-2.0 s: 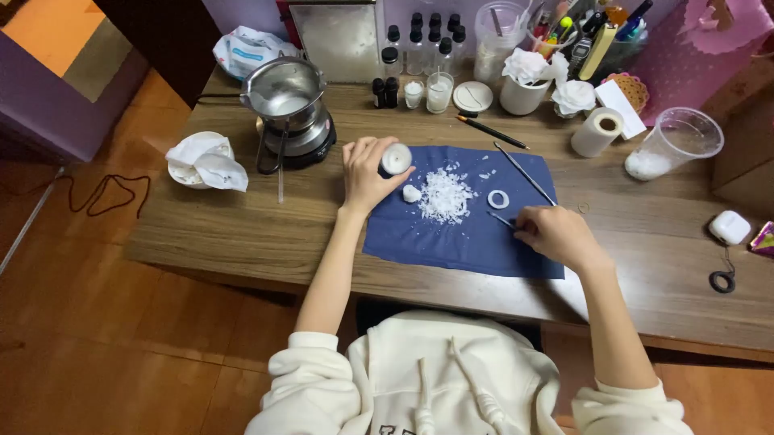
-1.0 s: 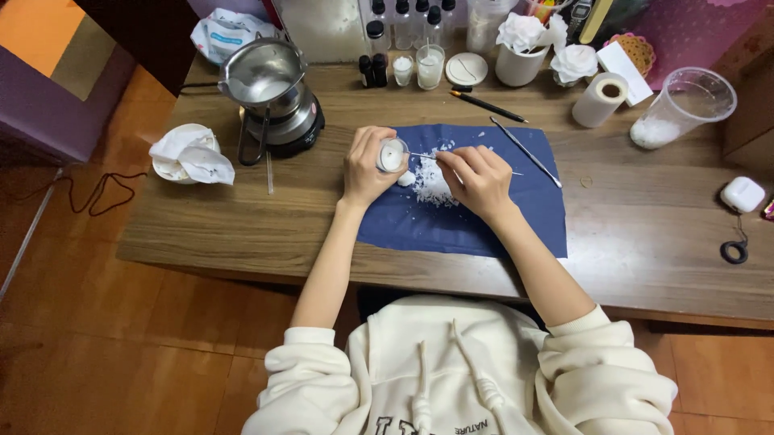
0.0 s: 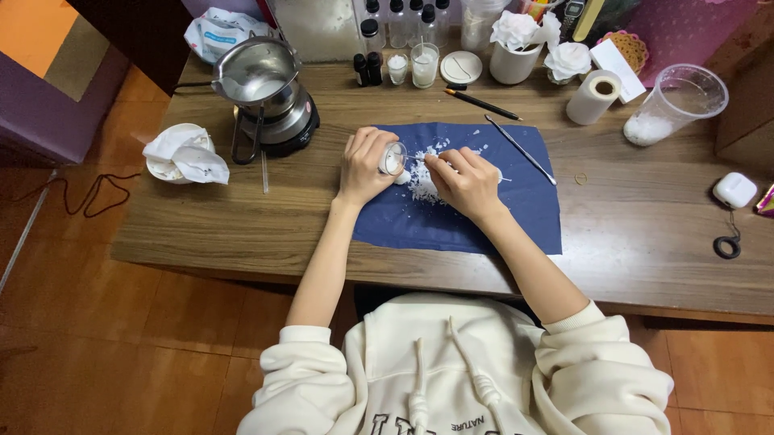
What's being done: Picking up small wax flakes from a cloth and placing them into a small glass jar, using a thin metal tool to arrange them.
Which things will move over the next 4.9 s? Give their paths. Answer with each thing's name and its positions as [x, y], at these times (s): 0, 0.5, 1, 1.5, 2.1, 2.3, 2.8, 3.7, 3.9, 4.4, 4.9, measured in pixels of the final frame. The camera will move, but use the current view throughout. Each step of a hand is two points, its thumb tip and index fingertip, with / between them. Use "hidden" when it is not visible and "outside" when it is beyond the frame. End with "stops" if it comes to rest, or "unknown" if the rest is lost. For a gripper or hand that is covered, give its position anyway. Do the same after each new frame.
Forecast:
thin metal sculpting tool: [445, 166] [444, 169] [442, 169] [442, 170] [442, 172] [442, 172] [442, 173] [441, 178] stops
right hand: [435, 158]/[430, 161] [433, 164]/[428, 164] [433, 165]/[428, 166] [432, 166]/[427, 167] [432, 168]/[426, 169] [431, 168]/[425, 170] [429, 170]/[424, 170] [426, 173]/[423, 173] stops

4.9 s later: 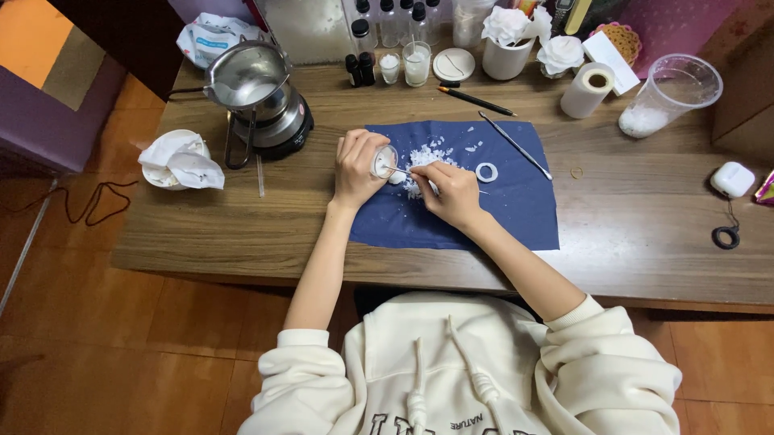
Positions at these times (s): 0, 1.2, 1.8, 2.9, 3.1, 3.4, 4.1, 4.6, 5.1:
small glass candle jar: [383, 162] [381, 159] [379, 158] [379, 154] [378, 154] [371, 150] [366, 143] [365, 143] [369, 151]
thin metal sculpting tool: [433, 180] [427, 181] [425, 181] [412, 184] [412, 185] [408, 183] [424, 169] [435, 155] [428, 157]
left hand: [392, 154]/[388, 144] [388, 152]/[384, 143] [388, 149]/[382, 141] [386, 145]/[377, 138] [390, 145]/[378, 137] [386, 141]/[371, 135] [392, 143]/[362, 130] [388, 143]/[362, 117] [399, 150]/[395, 138]
right hand: [416, 173]/[412, 175] [408, 172]/[405, 173] [407, 173]/[403, 172] [399, 175]/[396, 178] [398, 173]/[394, 179] [396, 175]/[394, 177] [417, 164]/[413, 165] [431, 153]/[427, 152] [429, 154]/[424, 154]

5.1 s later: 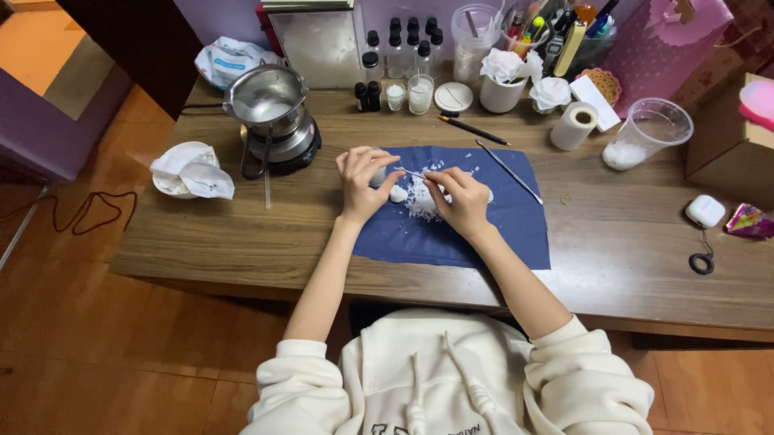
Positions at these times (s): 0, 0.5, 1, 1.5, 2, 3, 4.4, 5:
thin metal sculpting tool: [429, 179] [429, 181] [428, 178] [426, 173] [473, 163] [455, 185] [459, 175] [461, 173]
left hand: [402, 171]/[398, 160] [404, 167]/[402, 169] [400, 162]/[397, 166] [396, 155]/[392, 163] [420, 160]/[416, 164] [436, 180]/[432, 181] stops
right hand: [430, 176]/[426, 175] [427, 179]/[428, 172] [433, 178]/[430, 177] [435, 174]/[429, 171] [463, 164]/[472, 173] [441, 177]/[441, 170] [450, 174]/[450, 176] [450, 172]/[450, 176]

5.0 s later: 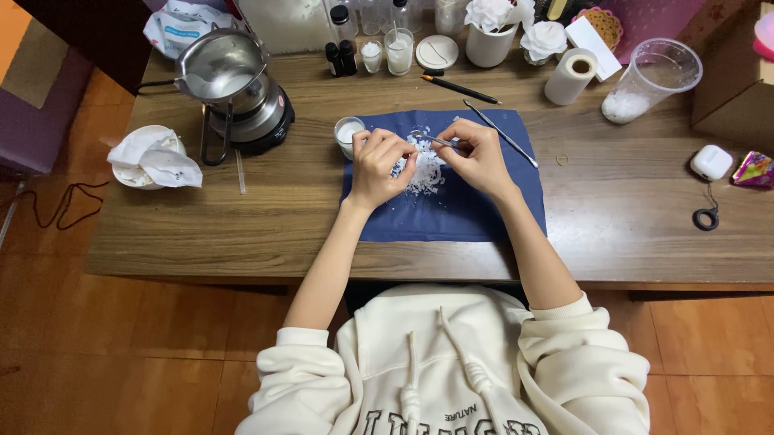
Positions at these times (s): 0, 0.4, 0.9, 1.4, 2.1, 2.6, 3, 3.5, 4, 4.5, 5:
thin metal sculpting tool: [445, 143] [466, 127] [484, 146] [478, 138] [464, 127] [451, 142] [443, 149] [440, 152] stops
small white wax lump: hidden hidden hidden [382, 165] [415, 121] [406, 130] [405, 136] [402, 140] [402, 143] [401, 146] [404, 152]
left hand: [415, 151]/[415, 156] [415, 148]/[407, 160] [389, 131]/[397, 124] [386, 172]/[377, 162] [428, 133]/[416, 85] [421, 135]/[413, 111] [414, 135]/[411, 125] [427, 146]/[409, 132] [429, 152]/[409, 135] [429, 154]/[409, 140] [429, 150]/[411, 148]
right hand: [433, 142]/[434, 146] [452, 126]/[458, 132] [473, 156]/[479, 150] [468, 145]/[475, 140] [460, 125]/[453, 118] [443, 136]/[443, 140] [438, 142]/[435, 149] [432, 147]/[430, 154] stops

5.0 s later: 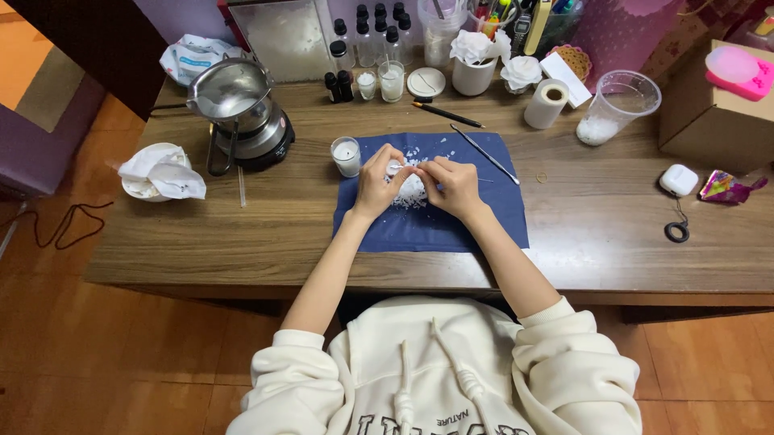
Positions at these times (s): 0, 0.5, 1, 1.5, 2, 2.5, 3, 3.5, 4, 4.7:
small glass candle jar: [346, 156] [346, 156] [346, 156] [346, 156] [346, 156] [346, 156] [346, 156] [346, 156] [354, 148] [388, 167]
thin metal sculpting tool: [428, 170] [428, 172] [426, 173] [427, 171] [429, 170] [429, 171] [429, 172] [449, 167] [452, 165] [443, 170]
small white wax lump: [394, 167] [391, 161] [390, 162] [391, 165] [393, 169] [389, 164] [395, 176] [388, 187] [380, 199] hidden
left hand: [417, 167]/[401, 165] [417, 168]/[397, 158] [414, 168]/[394, 155] [416, 168]/[395, 160] [417, 168]/[399, 167] [417, 168]/[395, 160] [417, 172]/[408, 172] [404, 186]/[395, 166] [369, 162]/[352, 140] [403, 167]/[390, 149]
right hand: [419, 167]/[419, 173] [420, 168]/[418, 174] [417, 169]/[417, 177] [418, 170]/[418, 176] [421, 167]/[419, 173] [421, 170]/[420, 177] [419, 167]/[426, 176] [426, 157]/[424, 157] [428, 155]/[428, 157] [425, 159]/[421, 161]

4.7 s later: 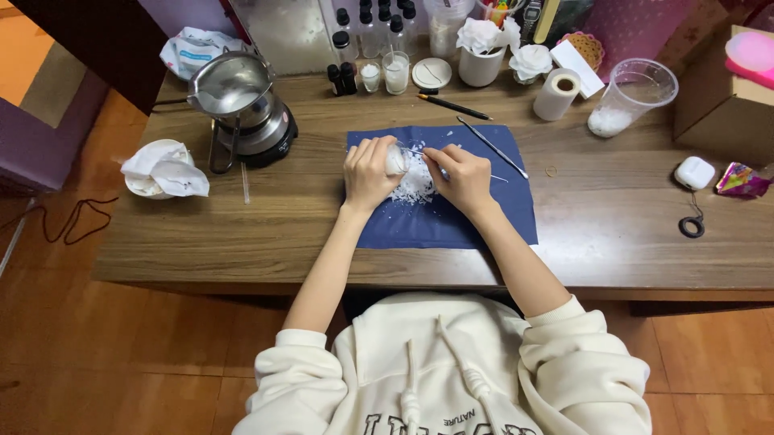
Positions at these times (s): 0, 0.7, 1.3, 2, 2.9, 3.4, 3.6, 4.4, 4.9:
small glass candle jar: [393, 161] [393, 162] [395, 168] [395, 171] [393, 175] [394, 177] [392, 179] [394, 175] [394, 173]
left hand: [408, 161]/[395, 143] [401, 158]/[391, 146] [406, 167]/[396, 153] [409, 174]/[398, 160] [408, 187]/[398, 166] [411, 195]/[400, 171] [410, 197]/[398, 173] [409, 176]/[401, 160] [409, 170]/[400, 159]
right hand: [431, 153]/[426, 155] [427, 158]/[422, 159] [425, 161]/[421, 163] [424, 162]/[420, 166] [422, 165]/[419, 170] [422, 166]/[419, 172] [419, 167]/[419, 172] [420, 164]/[417, 166] [423, 165]/[414, 164]

